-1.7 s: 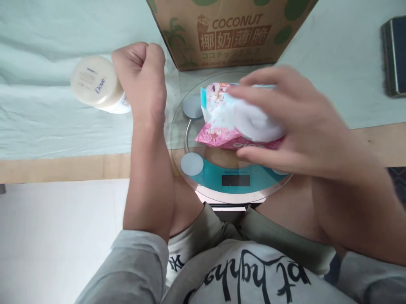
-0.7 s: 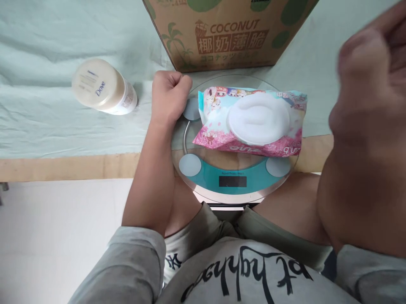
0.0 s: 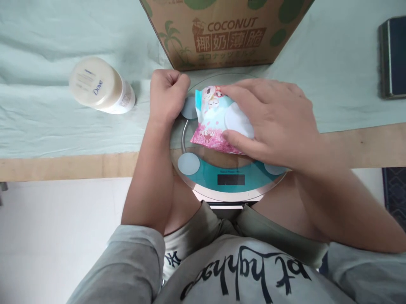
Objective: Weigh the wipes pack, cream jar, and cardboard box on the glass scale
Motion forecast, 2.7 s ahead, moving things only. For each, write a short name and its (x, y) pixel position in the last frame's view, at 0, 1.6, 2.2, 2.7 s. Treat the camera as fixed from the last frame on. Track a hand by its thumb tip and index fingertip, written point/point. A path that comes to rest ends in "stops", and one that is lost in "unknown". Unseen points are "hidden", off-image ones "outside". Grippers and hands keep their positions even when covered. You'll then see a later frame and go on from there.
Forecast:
pink and blue wet wipes pack: (236, 120) (348, 75) stops
Dove cream jar: (101, 85) (211, 93) (242, 126) (105, 94)
left hand: (183, 84)/(172, 91) (221, 128)/(182, 75) (245, 173)/(254, 108) (181, 94)/(167, 107)
right hand: (219, 131)/(215, 89) (296, 84)/(295, 67) (271, 90)/(278, 82) (275, 83)/(277, 83)

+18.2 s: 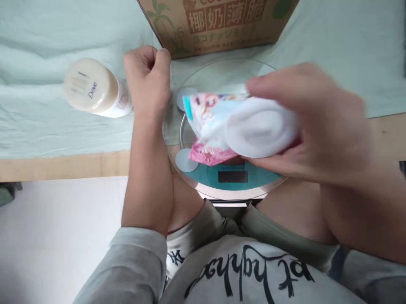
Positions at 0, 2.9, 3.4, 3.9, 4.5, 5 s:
pink and blue wet wipes pack: (244, 127) hidden hidden (357, 42) stops
Dove cream jar: (96, 88) hidden (237, 118) stops

